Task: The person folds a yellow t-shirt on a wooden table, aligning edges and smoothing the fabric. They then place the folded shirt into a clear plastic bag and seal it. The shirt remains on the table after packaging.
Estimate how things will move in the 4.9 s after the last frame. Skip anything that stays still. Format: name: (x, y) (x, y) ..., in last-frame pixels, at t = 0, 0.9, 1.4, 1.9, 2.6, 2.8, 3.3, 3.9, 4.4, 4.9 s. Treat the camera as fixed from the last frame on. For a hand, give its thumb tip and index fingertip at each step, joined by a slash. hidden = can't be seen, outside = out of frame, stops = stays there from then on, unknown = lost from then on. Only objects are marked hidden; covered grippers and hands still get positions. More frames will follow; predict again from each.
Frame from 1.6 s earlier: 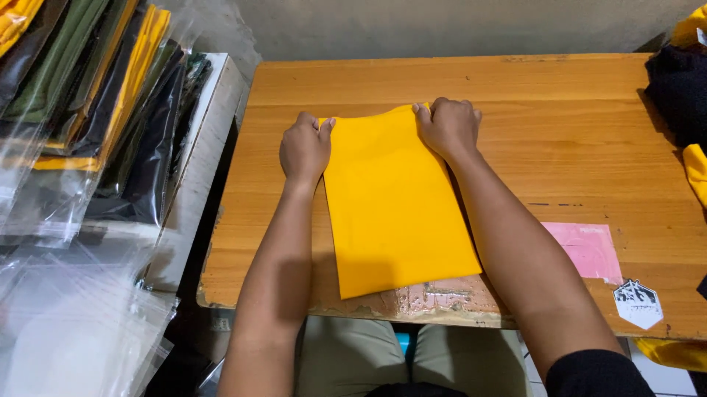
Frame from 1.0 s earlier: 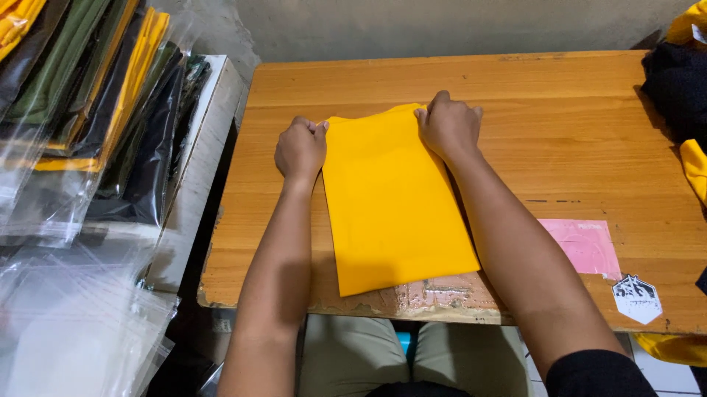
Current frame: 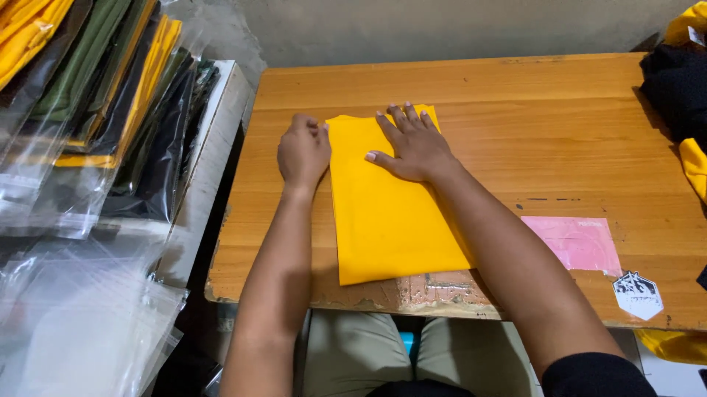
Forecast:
folded yellow t-shirt: (393, 198) (395, 198) (395, 199) (396, 205) (395, 207) (401, 227) (401, 235) (402, 214) (402, 227) (404, 228)
left hand: (324, 127)/(315, 125) (391, 201)/(384, 171) (384, 247)/(372, 207) (399, 280)/(368, 230) (349, 282)/(345, 280) (345, 303)/(341, 303) (383, 203)/(384, 168) (382, 175)/(352, 144) (390, 265)/(364, 218) (397, 304)/(382, 248)
right hand: (369, 152)/(379, 118) (397, 194)/(386, 161) (420, 225)/(422, 187) (412, 285)/(426, 219) (459, 272)/(464, 264) (464, 298)/(474, 301) (387, 206)/(389, 169) (429, 163)/(458, 128) (404, 255)/(414, 204) (427, 270)/(432, 223)

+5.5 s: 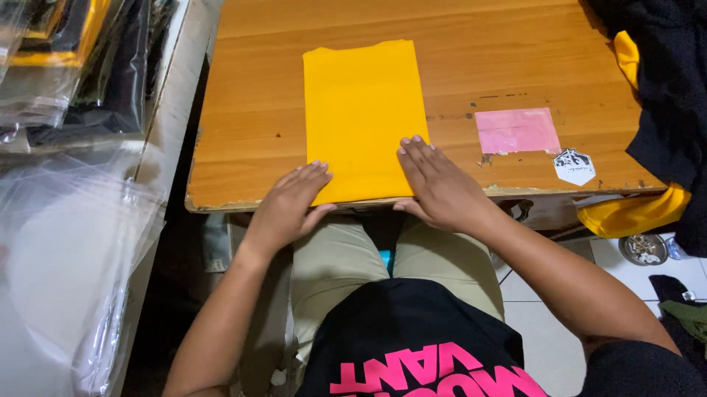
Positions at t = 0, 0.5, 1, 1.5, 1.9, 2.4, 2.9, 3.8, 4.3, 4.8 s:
folded yellow t-shirt: (366, 121) (368, 120) (380, 150) (387, 153) (394, 154) (425, 151) (393, 158) (382, 107) stops
left hand: (336, 209)/(334, 175) (328, 201)/(323, 196) (346, 218)/(334, 172) (363, 213)/(361, 154) (344, 193)/(359, 160) (308, 157)/(288, 152) (310, 128)/(289, 148) (325, 141)/(320, 151) (326, 119)/(321, 121) (331, 127)/(327, 123)
right hand: (396, 209)/(399, 153) (347, 213)/(342, 167) (416, 222)/(392, 215) (415, 226)/(398, 212) (439, 217)/(422, 203) (546, 88)/(542, 90) (429, 94)/(443, 83) (421, 51)/(439, 59) (426, 96)/(438, 102) (433, 119)/(454, 84)

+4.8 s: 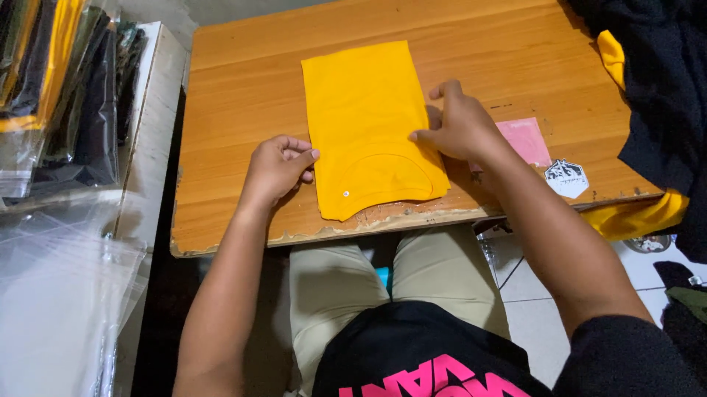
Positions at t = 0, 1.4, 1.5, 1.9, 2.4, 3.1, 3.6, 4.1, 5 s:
folded yellow t-shirt: (368, 127) (373, 127) (373, 126) (377, 123) (379, 119) (378, 120) (376, 126) stops
left hand: (314, 155)/(309, 150) (322, 131)/(320, 120) (322, 127)/(318, 114) (328, 81)/(326, 57) (335, 78)/(313, 51) (338, 77)/(322, 59) (352, 148)/(332, 114) (379, 203)/(378, 161) (347, 207)/(351, 190)
right hand: (418, 140)/(436, 101) (428, 120)/(420, 102) (427, 116)/(417, 98) (394, 68)/(395, 50) (421, 67)/(415, 46) (397, 67)/(417, 36) (389, 155)/(394, 108) (400, 208)/(387, 155) (423, 203)/(433, 193)

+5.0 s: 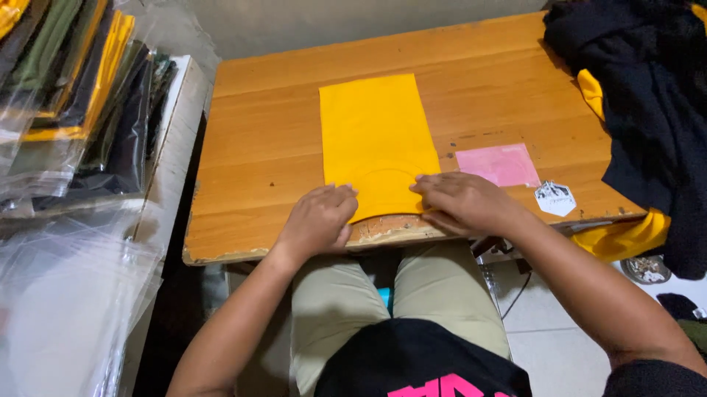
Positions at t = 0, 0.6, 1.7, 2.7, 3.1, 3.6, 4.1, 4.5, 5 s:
folded yellow t-shirt: (377, 147) (380, 148) (374, 146) (384, 150) (398, 151) (397, 144) stops
clear plastic bag: hidden hidden hidden (253, 198) (300, 113) (349, 94) (351, 96) (358, 97) (352, 86)
left hand: (350, 223)/(354, 207) (375, 153)/(361, 107) (261, 205)/(250, 196) (260, 217)/(274, 202) (311, 76)/(318, 81) (372, 117)/(373, 121) (365, 129)/(365, 132) (342, 123)/(355, 127) (392, 145)/(377, 99)
right hand: (420, 217)/(429, 209) (371, 141)/(368, 104) (367, 151)/(360, 112) (372, 163)/(357, 125) (387, 164)/(376, 124) (402, 115)/(401, 71) (418, 90)/(419, 74) (417, 97)/(418, 92) (390, 122)/(381, 104)

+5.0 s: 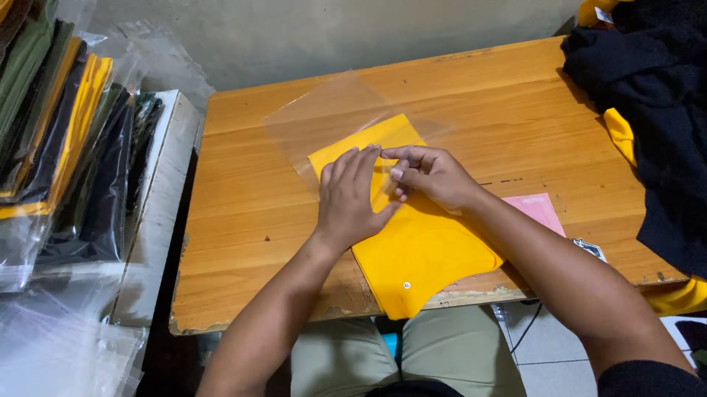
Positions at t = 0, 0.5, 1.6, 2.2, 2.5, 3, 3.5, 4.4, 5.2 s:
clear plastic bag: (351, 138) (356, 138) (357, 139) (374, 148) (403, 157) (414, 158) (405, 173) (364, 152) (358, 155)
left hand: (397, 202)/(379, 153) (365, 172)/(382, 167) (358, 166)/(365, 154) (396, 189)/(401, 183) (450, 239)/(456, 228) (415, 218)/(413, 217) (427, 238)/(421, 247) (286, 141)/(288, 150) (268, 138)/(278, 152)
right hand: (394, 176)/(384, 154) (393, 169)/(399, 153) (413, 170)/(426, 148) (387, 203)/(381, 183) (393, 200)/(372, 160) (393, 188)/(386, 137) (338, 160)/(349, 136) (300, 151)/(294, 124) (309, 141)/(311, 87)

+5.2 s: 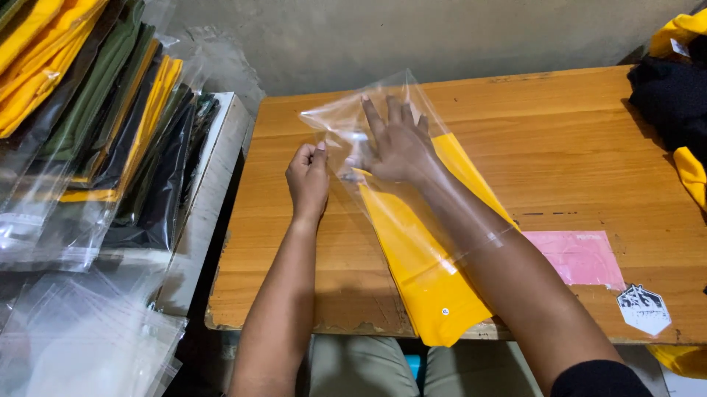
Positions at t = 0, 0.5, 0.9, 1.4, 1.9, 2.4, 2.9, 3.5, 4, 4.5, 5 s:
folded yellow t-shirt: (435, 239) (435, 239) (435, 239) (435, 239) (435, 239) (435, 239) (435, 239) (435, 239) (451, 237) (453, 236) (468, 236)
clear plastic bag: (404, 171) (371, 160) (380, 171) (385, 180) (354, 169) (340, 158) (365, 157) (349, 134) (350, 125) (363, 125) (360, 123)
left hand: (317, 146)/(325, 160) (294, 142)/(304, 153) (289, 144)/(298, 157) (309, 144)/(317, 156) (278, 141)/(285, 151) (250, 144)/(266, 154) (388, 201)/(403, 164) (338, 153)/(345, 159) (333, 155)/(360, 145) (353, 159)/(378, 145) (359, 163)/(374, 139)
right hand: (358, 153)/(366, 100) (329, 208)/(321, 143) (332, 201)/(323, 168) (335, 182)/(319, 155) (333, 186)/(333, 139) (338, 214)/(338, 135) (352, 167)/(345, 129) (366, 210)/(369, 181) (459, 210)/(492, 182) (456, 216)/(482, 188) (480, 209)/(485, 179)

